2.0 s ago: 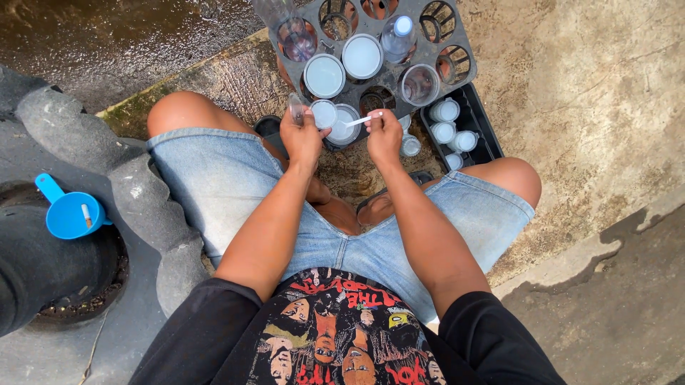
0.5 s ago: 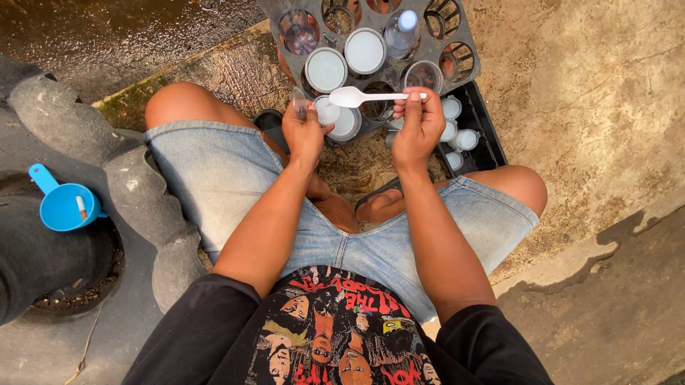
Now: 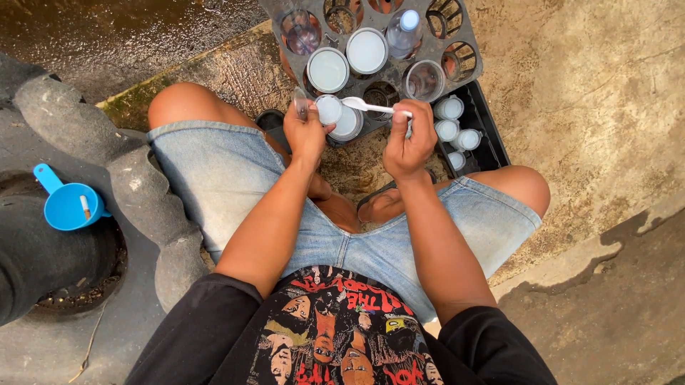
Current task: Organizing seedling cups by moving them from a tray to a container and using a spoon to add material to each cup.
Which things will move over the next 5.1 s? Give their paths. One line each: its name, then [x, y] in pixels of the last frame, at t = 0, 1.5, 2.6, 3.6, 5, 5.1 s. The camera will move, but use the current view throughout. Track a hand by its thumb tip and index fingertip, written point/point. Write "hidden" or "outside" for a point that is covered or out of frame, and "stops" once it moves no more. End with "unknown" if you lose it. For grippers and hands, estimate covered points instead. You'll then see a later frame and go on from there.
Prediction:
white plastic spoon: [375, 108] hidden hidden hidden [341, 131] [341, 131]
small clear cup with hinged lid: [326, 109] [353, 114] [362, 122] [381, 127] [468, 161] [467, 159]
left hand: [308, 106]/[314, 106] [363, 130]/[352, 85] [363, 104]/[369, 102] [381, 112]/[384, 109] [421, 155]/[417, 149] [421, 155]/[416, 150]
right hand: [405, 114]/[394, 107] [363, 112]/[361, 99] [372, 109]/[369, 105] [374, 135]/[391, 105] [463, 161]/[482, 168] [463, 162]/[479, 167]

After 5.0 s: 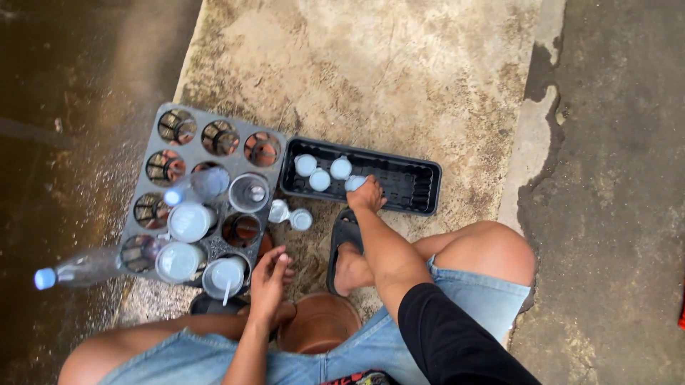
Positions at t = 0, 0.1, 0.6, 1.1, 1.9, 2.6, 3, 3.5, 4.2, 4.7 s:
left hand: [285, 257]/[285, 247] [286, 256]/[287, 248] [289, 259]/[288, 250] [278, 264]/[283, 256] [231, 283]/[233, 274] [243, 284]/[245, 271] [248, 283]/[252, 270] [251, 287]/[255, 274] [252, 294]/[256, 282] [250, 296]/[255, 282]
right hand: [349, 191]/[368, 179] [350, 192]/[367, 180] [343, 192]/[370, 176] [335, 206]/[339, 198] [289, 230]/[291, 209] [283, 235]/[296, 212] [284, 227]/[290, 216] [279, 228]/[286, 213] [282, 222]/[292, 205] [280, 223]/[292, 207]

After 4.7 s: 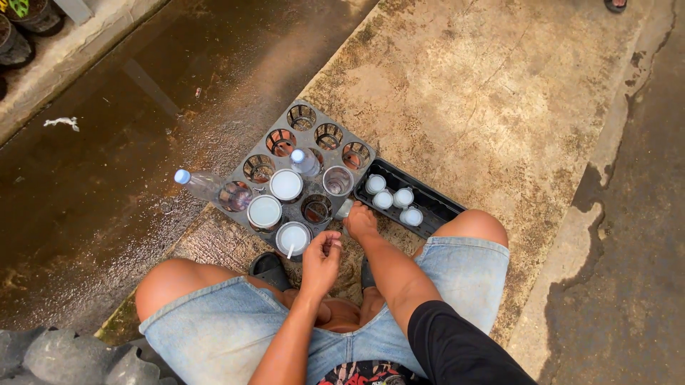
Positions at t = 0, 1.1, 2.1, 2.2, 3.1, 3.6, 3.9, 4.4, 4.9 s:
white plastic spoon: [291, 249] hidden [292, 240] [295, 239] [312, 226] [314, 223] [309, 222] [283, 235] [303, 222]
small clear cup with hinged lid: hidden [282, 266] [259, 257] [260, 254] [265, 251] [264, 250] [268, 247] stops
left hand: [334, 243]/[340, 235] [278, 255]/[275, 241] [255, 249]/[258, 242] [254, 248]/[258, 241] [255, 248]/[255, 242] [255, 250]/[258, 244] [260, 247]/[263, 243] stops
right hand: [345, 218]/[359, 210] [287, 246]/[279, 236] [289, 240]/[290, 236] [292, 238]/[293, 235] [332, 213]/[328, 219] [337, 209]/[333, 217] [335, 206]/[330, 215] [300, 222]/[294, 227] [319, 211]/[316, 213]

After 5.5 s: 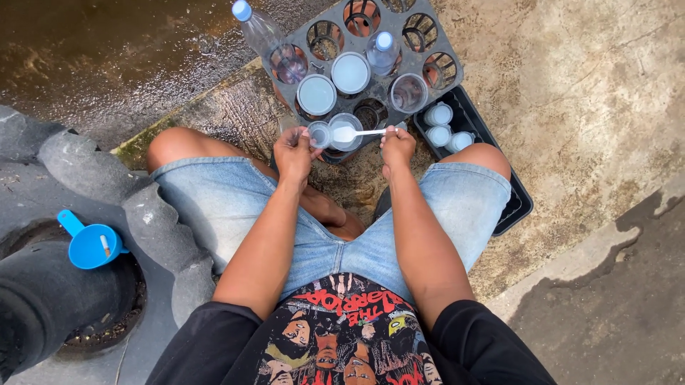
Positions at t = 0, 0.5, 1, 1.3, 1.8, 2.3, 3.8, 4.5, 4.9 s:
white plastic spoon: [362, 133] [368, 123] [353, 121] [348, 126] [357, 128] [363, 131] [363, 123] [359, 132] [370, 126]
right hand: [392, 126]/[383, 133] [403, 118]/[393, 125] [386, 113]/[377, 114] [376, 121]/[364, 123] [380, 122]/[374, 122] [392, 126]/[382, 132] [385, 116]/[375, 118] [380, 125]/[375, 130] [401, 120]/[392, 124]

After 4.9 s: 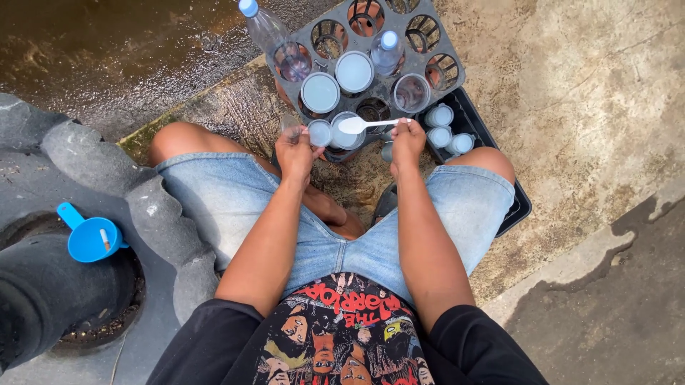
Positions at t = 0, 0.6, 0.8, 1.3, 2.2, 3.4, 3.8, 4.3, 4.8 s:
white plastic spoon: [372, 124] [362, 118] [355, 122] [362, 120] [371, 128] [348, 133] [361, 121] [363, 131] [378, 125]
right hand: [404, 119]/[395, 123] [396, 108]/[385, 113] [387, 118]/[374, 117] [374, 119]/[368, 119] [398, 124]/[393, 127] [368, 132]/[356, 136] [374, 117]/[371, 117] [382, 127]/[378, 126] [403, 123]/[401, 125]

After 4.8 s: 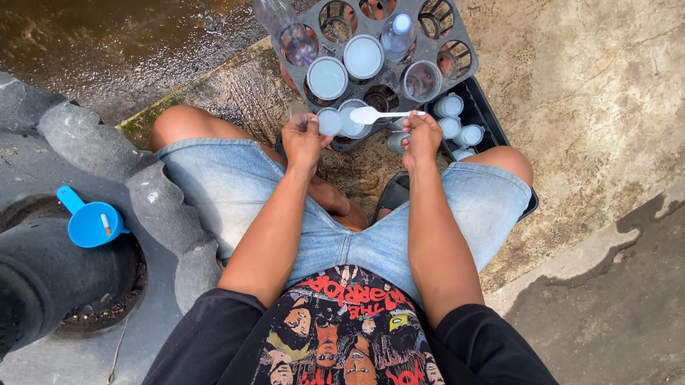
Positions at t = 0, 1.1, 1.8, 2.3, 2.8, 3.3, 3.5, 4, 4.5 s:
white plastic spoon: [385, 114] [364, 115] [367, 120] [378, 118] [383, 105] [376, 103] [375, 103] [383, 104] [369, 115]
right hand: [412, 113]/[410, 115] [383, 114]/[376, 115] [368, 120]/[366, 120] [401, 116]/[398, 121] [413, 103]/[411, 110] [406, 96]/[403, 100] [405, 96]/[401, 96] [409, 97]/[401, 101] [382, 111]/[378, 115]

